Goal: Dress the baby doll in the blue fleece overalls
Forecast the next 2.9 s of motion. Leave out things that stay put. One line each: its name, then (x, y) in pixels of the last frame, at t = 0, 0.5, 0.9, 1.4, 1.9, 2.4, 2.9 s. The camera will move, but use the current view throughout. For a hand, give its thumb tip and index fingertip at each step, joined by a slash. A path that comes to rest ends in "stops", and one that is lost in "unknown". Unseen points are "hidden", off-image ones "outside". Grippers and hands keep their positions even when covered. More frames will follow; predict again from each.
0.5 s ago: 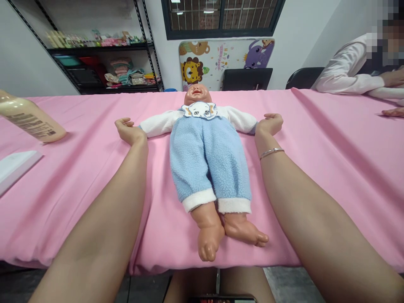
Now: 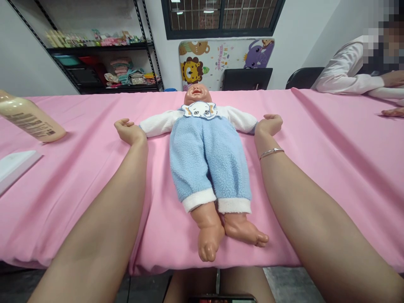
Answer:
left hand: (132, 130)/(127, 122) (134, 131)/(132, 120) (188, 107)/(190, 104) (183, 117)/(182, 114) (178, 120)/(175, 118) (178, 120)/(175, 119) (170, 122)/(163, 124)

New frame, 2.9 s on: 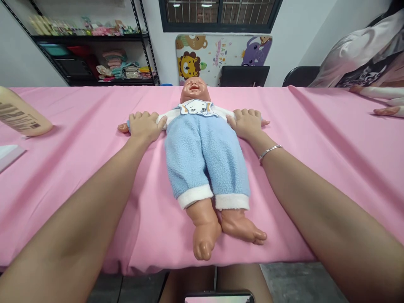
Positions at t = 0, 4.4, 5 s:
blue fleece overalls: (205, 151) (205, 151) (200, 157)

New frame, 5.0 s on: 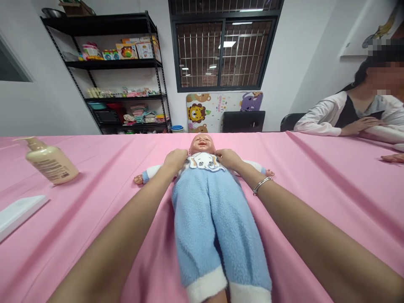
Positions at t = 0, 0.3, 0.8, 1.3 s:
blue fleece overalls: (213, 215) (219, 217) (214, 209) (214, 196)
left hand: (187, 157)/(186, 159) (187, 159)/(188, 162) (192, 166)/(190, 178) (186, 171)/(184, 175)
right hand: (217, 157)/(214, 160) (227, 154)/(224, 155) (234, 173)/(241, 184) (197, 269)/(206, 259)

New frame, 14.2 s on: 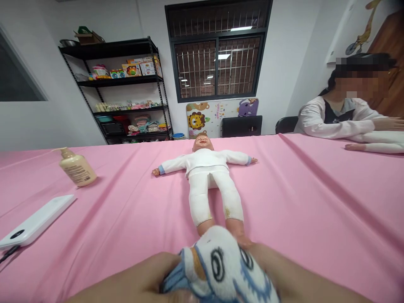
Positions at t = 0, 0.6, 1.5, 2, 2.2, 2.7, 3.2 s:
blue fleece overalls: (221, 274) (229, 251) (230, 221) (226, 219) (224, 218) (220, 216) (216, 202)
left hand: outside/(208, 282) (208, 208)/(211, 197) (204, 176)/(206, 181) unknown
right hand: outside (213, 201)/(206, 195) (212, 193)/(206, 176) unknown

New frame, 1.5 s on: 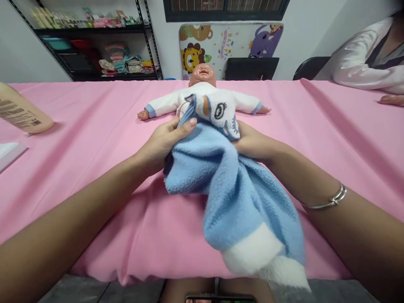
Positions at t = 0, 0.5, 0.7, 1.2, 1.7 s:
blue fleece overalls: (230, 181) (224, 178) (222, 177) (216, 175) (211, 158)

